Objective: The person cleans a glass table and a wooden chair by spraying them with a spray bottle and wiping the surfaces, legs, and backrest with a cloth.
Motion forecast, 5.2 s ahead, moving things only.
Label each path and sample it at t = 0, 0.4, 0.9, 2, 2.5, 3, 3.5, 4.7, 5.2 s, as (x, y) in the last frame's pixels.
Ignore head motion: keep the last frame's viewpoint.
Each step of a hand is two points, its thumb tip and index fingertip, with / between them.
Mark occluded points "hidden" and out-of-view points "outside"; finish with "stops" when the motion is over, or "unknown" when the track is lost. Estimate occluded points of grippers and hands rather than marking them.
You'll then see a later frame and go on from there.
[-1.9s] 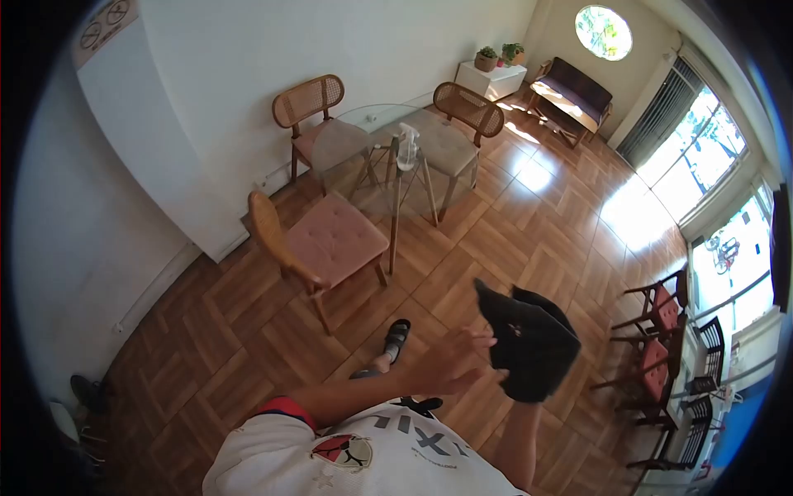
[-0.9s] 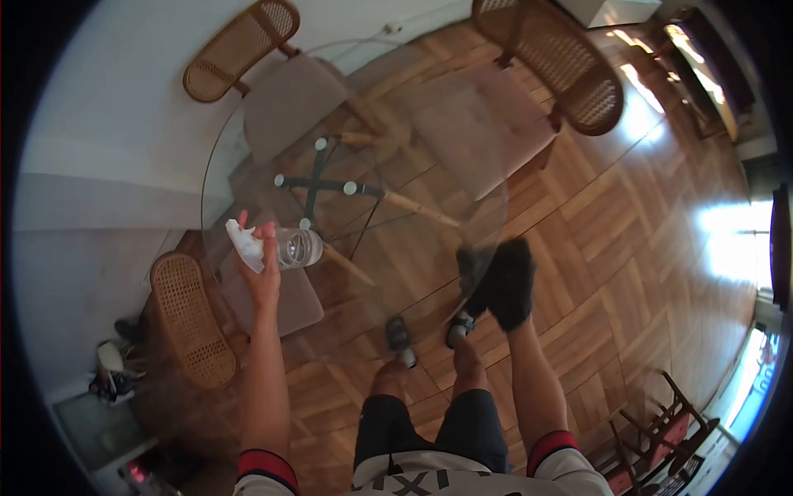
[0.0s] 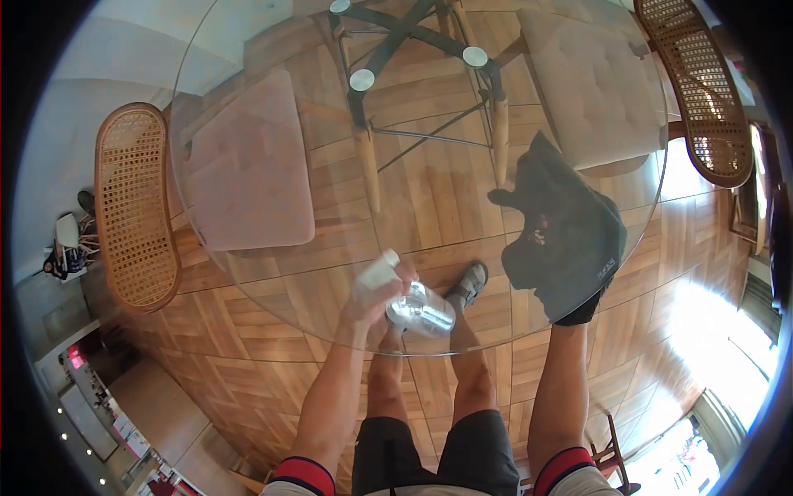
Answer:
dark cleaning cloth: hidden hidden hidden hidden hidden hidden hidden (200, 173) (258, 207)
clear spray bottle with white trigger: (409, 301) (406, 280) (415, 249) (373, 260) (355, 259) (306, 264) (318, 272) (315, 261) (323, 272)
left hand: (401, 284)/(405, 272) (401, 277)/(408, 271) (409, 251)/(418, 241) (377, 255)/(377, 242) (353, 253)/(350, 244) (271, 265)/(286, 254) (310, 268)/(316, 266) (301, 262)/(305, 256) (309, 272)/(313, 265)

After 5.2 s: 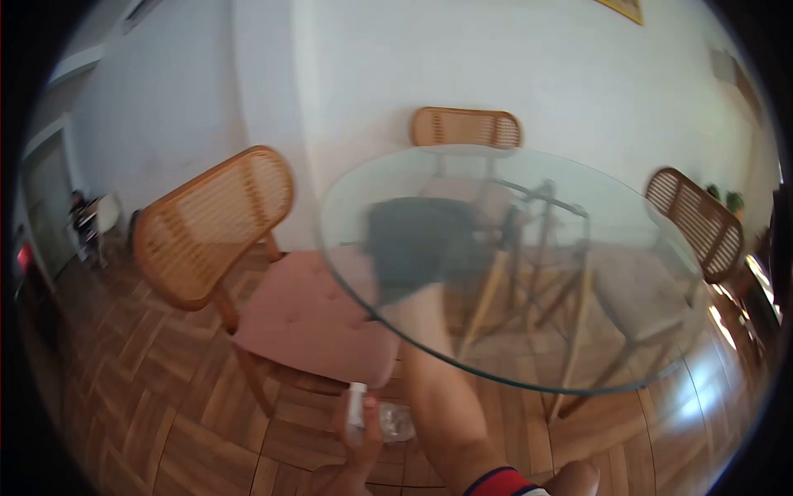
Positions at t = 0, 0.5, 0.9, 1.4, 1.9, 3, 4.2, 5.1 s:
dark cleaning cloth: (419, 242) (677, 406) (627, 265) (333, 244) (683, 303) (644, 245) (689, 271) (577, 279)
clear spray bottle with white trigger: (379, 419) (402, 425) (401, 422) (409, 404) (412, 422) (522, 450) (747, 295) (730, 304)
left hand: (372, 401)/(376, 400) (385, 400)/(390, 400) (404, 406)/(408, 407) (419, 389)/(419, 391) (420, 404)/(421, 407) (540, 462)/(532, 460) (766, 284)/(753, 301) (727, 306)/(713, 310)
right hand: (356, 254)/(373, 204) (634, 352)/(654, 280) (639, 316)/(629, 252) (314, 238)/(329, 209) (715, 303)/(702, 286) (632, 223)/(639, 213) (682, 254)/(681, 257) (574, 279)/(566, 287)

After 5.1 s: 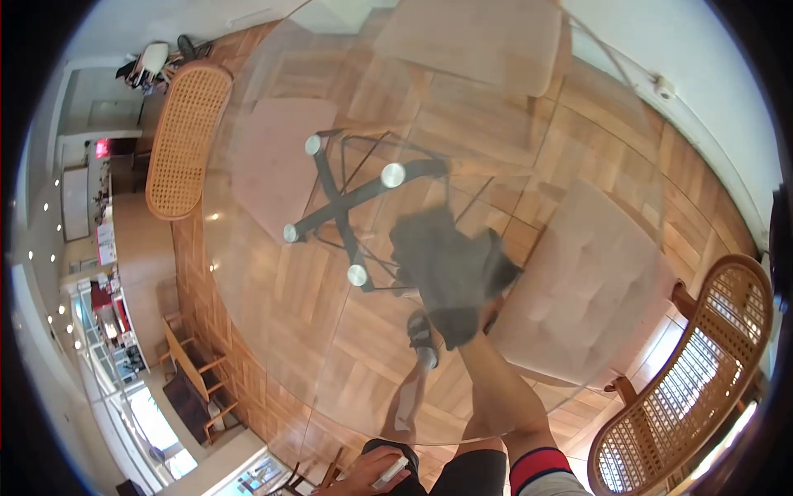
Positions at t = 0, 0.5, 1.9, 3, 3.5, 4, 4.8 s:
dark cleaning cloth: (452, 270) (415, 285) (381, 320) (396, 274) (386, 265) (364, 263) (376, 279)
clear spray bottle with white trigger: (393, 469) (373, 453) (348, 299) (353, 280) (331, 279) (324, 284) (313, 291)
left hand: (404, 466)/(404, 452) (380, 452)/(379, 448) (354, 305)/(359, 300) (360, 281)/(367, 272) (336, 277)/(341, 267) (331, 283)/(330, 278) (319, 292)/(322, 287)
right hand: (425, 278)/(428, 269) (427, 282)/(425, 291) (377, 322)/(379, 308) (389, 267)/(406, 275) (370, 252)/(382, 248) (348, 253)/(348, 245) (361, 259)/(363, 256)

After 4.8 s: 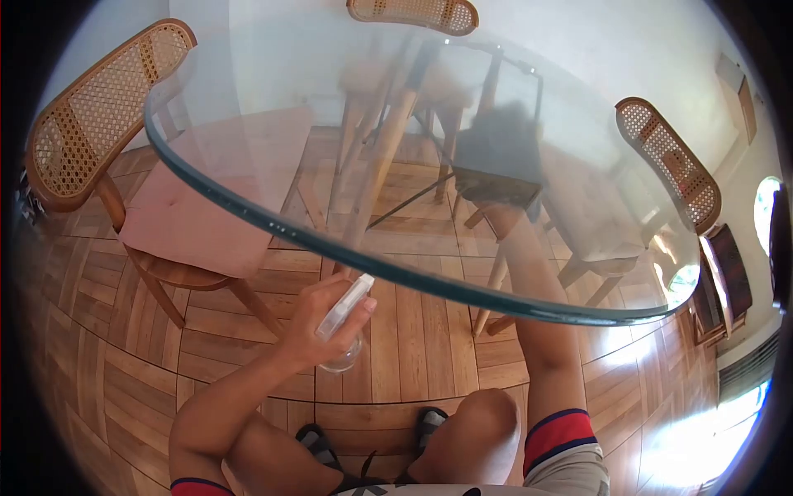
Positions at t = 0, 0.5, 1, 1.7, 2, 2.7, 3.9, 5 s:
dark cleaning cloth: (498, 159) (427, 102) (424, 231) (405, 147) (352, 281) (349, 294) (398, 208) (347, 252)
clear spray bottle with white trigger: (342, 329) (333, 339) (326, 345) (306, 353) (295, 366) (312, 370) (326, 331) (306, 325)
left hand: (370, 302)/(359, 309) (368, 314)/(356, 323) (356, 336)/(346, 334) (340, 336)/(326, 337) (332, 347)/(314, 348) (346, 354)/(330, 356) (341, 302)/(332, 305) (329, 293)/(323, 294)
right hand: (464, 149)/(478, 125) (375, 137)/(377, 130) (401, 227)/(397, 207) (371, 152)/(380, 151) (332, 264)/(339, 263) (343, 269)/(349, 255) (402, 195)/(392, 179) (359, 239)/(350, 234)

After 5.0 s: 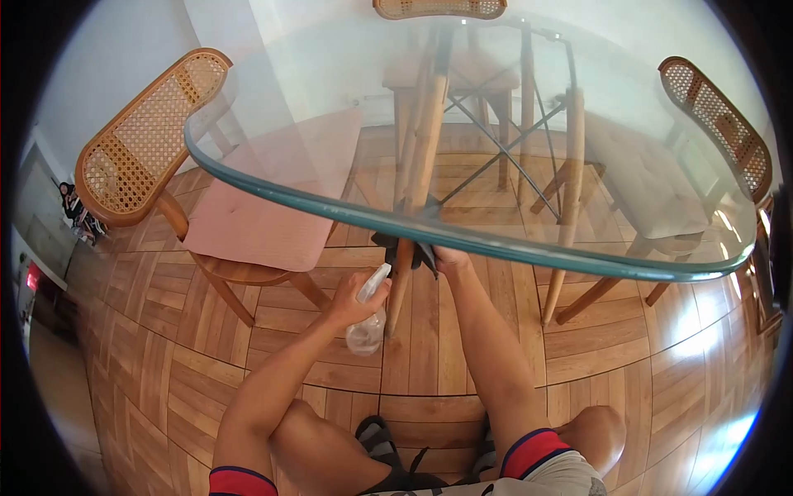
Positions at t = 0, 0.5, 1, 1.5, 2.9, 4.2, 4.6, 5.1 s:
dark cleaning cloth: (409, 243) (400, 284) (397, 318) (406, 271) (452, 81) (604, 190) (571, 81) (568, 105)
clear spray bottle with white trigger: (367, 315) (290, 355) (298, 350) (319, 335) (330, 350) (351, 375) (415, 368) (446, 359)
left hand: (389, 283)/(384, 285) (311, 333)/(308, 334) (313, 334)/(310, 336) (333, 313)/(331, 313) (351, 338)/(348, 334) (375, 369)/(366, 363) (422, 379)/(417, 371) (463, 363)/(457, 359)
right hand: (419, 230)/(411, 225) (383, 275)/(394, 268) (378, 302)/(391, 298) (395, 248)/(416, 239) (431, 53)/(436, 55) (566, 214)/(572, 199) (543, 66)/(544, 53) (573, 94)/(562, 91)

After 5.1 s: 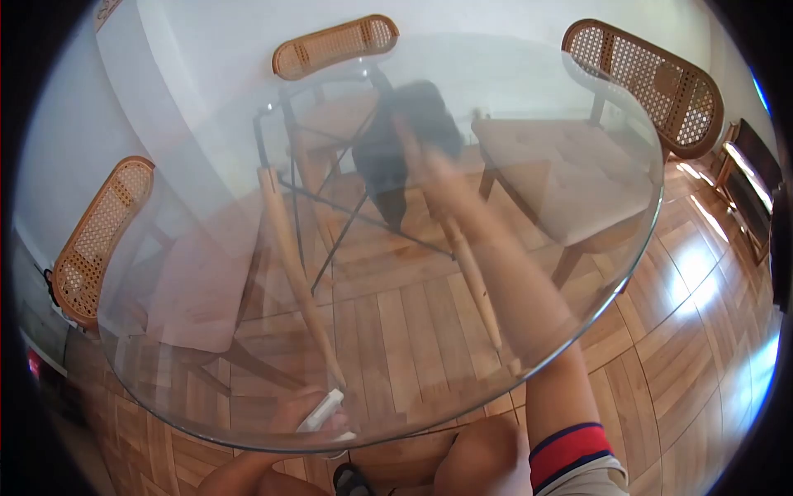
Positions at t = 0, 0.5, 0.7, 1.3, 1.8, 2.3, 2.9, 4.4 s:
dark cleaning cloth: (403, 143) (453, 190) (445, 193) (445, 186) (461, 230) (452, 195) (457, 219) (500, 327)
clear spray bottle with white trigger: (325, 419) (400, 350) (417, 291) (407, 264) (365, 363) (346, 379) (339, 379) (442, 376)
left hand: (341, 422)/(337, 418) (409, 323)/(405, 330) (424, 251)/(420, 261) (415, 213)/(411, 230) (377, 339)/(375, 338) (358, 358)/(355, 360) (347, 357)/(343, 362) (454, 353)/(447, 356)
right hand: (398, 131)/(399, 127) (467, 152)/(446, 157) (469, 133)/(433, 147) (454, 109)/(416, 136) (430, 229)/(437, 215) (412, 204)/(431, 188) (431, 216)/(435, 203) (492, 299)/(479, 304)

